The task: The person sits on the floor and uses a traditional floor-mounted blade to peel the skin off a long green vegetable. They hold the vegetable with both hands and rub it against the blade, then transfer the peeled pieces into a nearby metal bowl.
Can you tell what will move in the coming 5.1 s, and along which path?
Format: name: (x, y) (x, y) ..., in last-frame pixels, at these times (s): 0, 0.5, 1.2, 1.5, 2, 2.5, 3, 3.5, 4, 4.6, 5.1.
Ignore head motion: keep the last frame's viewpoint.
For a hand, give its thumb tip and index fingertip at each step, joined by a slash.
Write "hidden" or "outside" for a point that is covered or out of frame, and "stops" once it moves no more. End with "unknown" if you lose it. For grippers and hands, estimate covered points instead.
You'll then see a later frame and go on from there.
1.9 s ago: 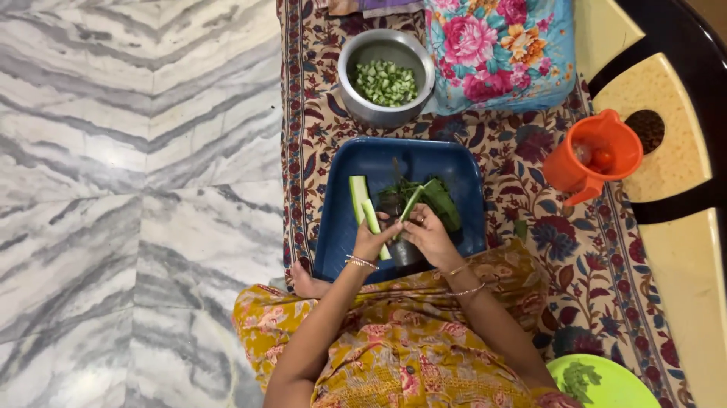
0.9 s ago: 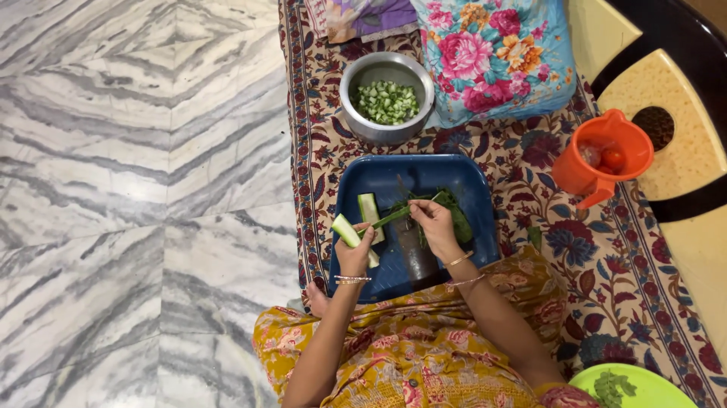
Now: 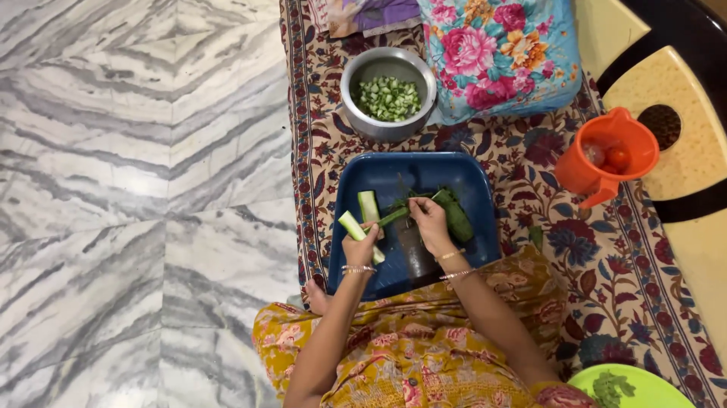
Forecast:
long green and white gourd piece: (360, 236) (362, 229) (370, 228) (369, 231) (371, 229) (376, 225) (381, 227) (374, 221) (373, 230) (376, 228) (378, 235)
left hand: (375, 224)/(373, 222) (380, 219)/(378, 217) (387, 217)/(385, 215) (385, 221)/(383, 219) (389, 220)/(387, 219) (393, 217)/(391, 214) (397, 217)/(396, 215) (391, 217)/(392, 214) (388, 217)/(387, 213) (393, 221)/(392, 219) (362, 217)/(382, 222)
right hand: (409, 202)/(406, 200) (411, 203)/(408, 200) (411, 205)/(408, 202) (418, 202)/(414, 201) (408, 210)/(405, 208) (407, 209)/(404, 207) (411, 211)/(407, 207) (412, 210)/(406, 207) (409, 208)/(405, 206) (402, 215)/(401, 212) (435, 144)/(431, 146)

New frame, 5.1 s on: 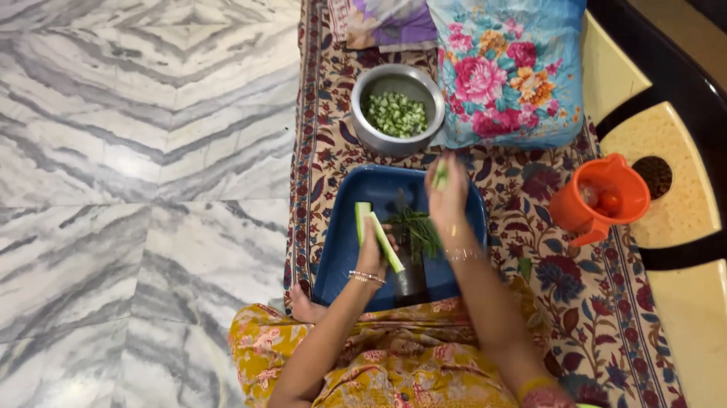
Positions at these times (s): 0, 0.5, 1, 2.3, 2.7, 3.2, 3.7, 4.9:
long green and white gourd piece: (385, 241) (402, 234) (405, 238) (401, 209) (387, 198) (368, 239) (349, 235) (354, 229)
split green gourd strip: hidden hidden hidden hidden (413, 196) (403, 226) (384, 224) (385, 218)
left hand: (372, 221)/(390, 229) (399, 223)/(397, 219) (404, 231)/(399, 225) (405, 223)/(402, 224) (392, 213)/(387, 201) (392, 240)/(389, 231) (372, 231)/(367, 225) (374, 225)/(369, 222)
right hand: (453, 161)/(448, 162) (422, 208)/(420, 195) (410, 229)/(407, 218) (414, 219)/(408, 217) (416, 208)/(411, 199) (398, 233)/(399, 219) (408, 215)/(408, 208) (410, 210)/(410, 205)

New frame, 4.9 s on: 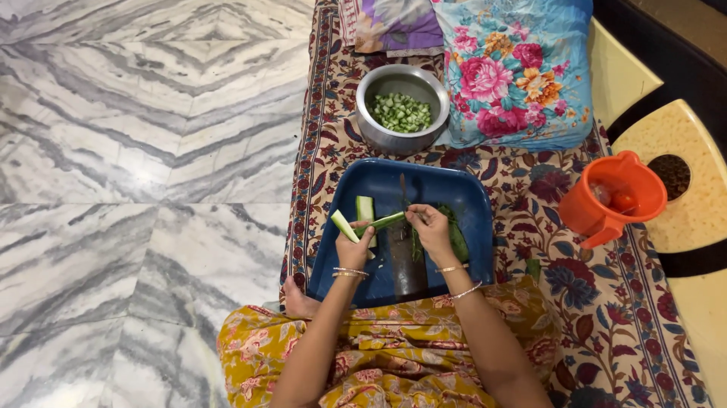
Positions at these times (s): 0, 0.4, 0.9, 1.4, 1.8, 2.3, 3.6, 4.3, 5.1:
long green and white gourd piece: (351, 232) (356, 232) (358, 222) (363, 225) (363, 226) (369, 224) (373, 228) (376, 221) (383, 220)
split green gourd strip: (383, 222) (391, 223) (388, 216) (395, 220) (392, 220) (398, 220) stops
left hand: (371, 228)/(366, 225) (379, 229)/(374, 225) (376, 218)/(370, 214) (386, 222)/(380, 217) (382, 224)/(374, 221) (392, 225)/(386, 220) (395, 226)/(390, 222) (399, 218)/(392, 216) (404, 221)/(398, 217)
right hand: (409, 214)/(408, 209) (422, 213)/(415, 209) (411, 212)/(408, 209) (422, 213)/(415, 208) (413, 218)/(411, 214) (416, 215)/(412, 212) (432, 209)/(416, 212) (413, 215)/(411, 213) (415, 217)/(413, 215)

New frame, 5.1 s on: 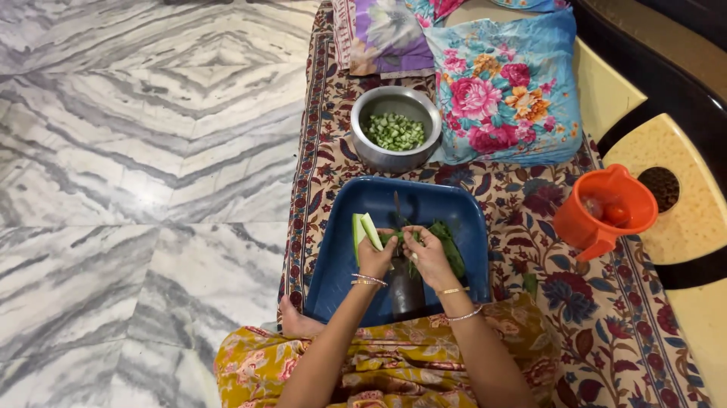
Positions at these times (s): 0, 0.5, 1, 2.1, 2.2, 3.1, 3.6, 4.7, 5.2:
long green and white gourd piece: (375, 238) (384, 250) (383, 246) (376, 259) (375, 260) (379, 262) (385, 259) (387, 264) (389, 269)
split green gourd strip: (393, 237) (401, 249) (396, 246) (388, 254) (388, 255) (397, 251) (402, 253) (405, 257) (405, 262)
left hand: (396, 238)/(390, 234) (402, 254)/(400, 249) (401, 245)/(398, 241) (391, 253)/(394, 249) (391, 254)/(393, 250) (398, 255)/(397, 250) (403, 256)/(402, 253) (406, 262)/(404, 259) (408, 260)/(407, 256)
right hand: (407, 234)/(405, 232) (419, 248)/(414, 249) (408, 242)/(406, 239) (439, 171)/(437, 171) (433, 129)/(433, 124) (405, 251)/(401, 247) (405, 256)/(405, 249) (418, 263)/(413, 255) (411, 257)/(408, 252)

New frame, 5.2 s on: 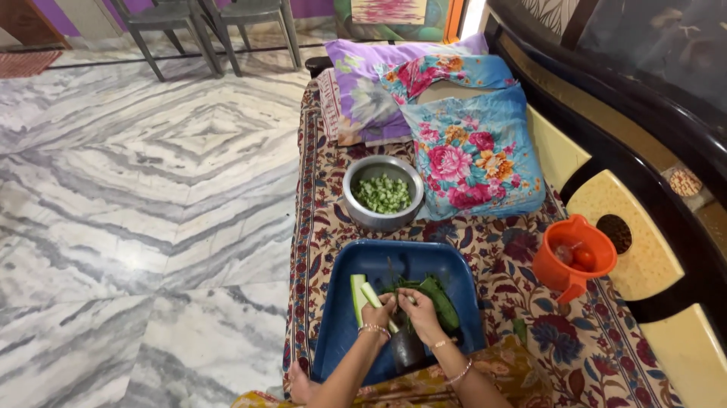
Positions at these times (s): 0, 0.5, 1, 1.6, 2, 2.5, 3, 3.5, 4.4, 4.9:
long green and white gourd piece: (378, 306) (375, 311) (383, 307) (386, 313) (383, 304) (377, 283) (382, 292) (374, 305) (363, 296) (363, 300)
left hand: (395, 295)/(394, 292) (383, 302)/(383, 300) (380, 298)/(377, 293) (380, 292)/(380, 293) (384, 314)/(384, 314) (377, 289)/(377, 289) (383, 308)/(381, 306) (369, 321)/(369, 310) (359, 297)/(355, 293) (358, 302)/(357, 297)
right hand: (399, 292)/(395, 287) (402, 295)/(398, 291) (386, 295)/(383, 285) (386, 288)/(382, 285) (390, 310)/(388, 305) (384, 284)/(381, 281) (388, 305)/(384, 297) (398, 286)/(388, 286) (388, 286)/(385, 283) (399, 285)/(390, 286)

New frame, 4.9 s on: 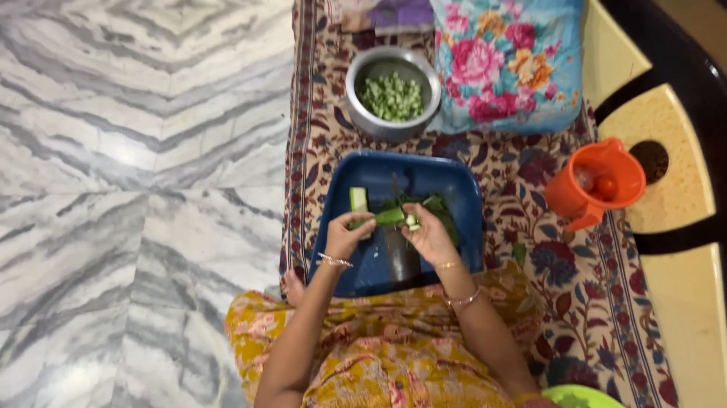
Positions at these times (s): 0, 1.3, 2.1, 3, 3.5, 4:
left hand: (372, 222)/(371, 217) (372, 220)/(369, 215) (385, 215)/(382, 209) (390, 222)/(388, 217) stops
right hand: (417, 207)/(407, 206) (407, 201)/(403, 198) (413, 196)/(407, 188) (419, 211)/(412, 207) (408, 207)/(404, 203) (400, 213)/(398, 208)

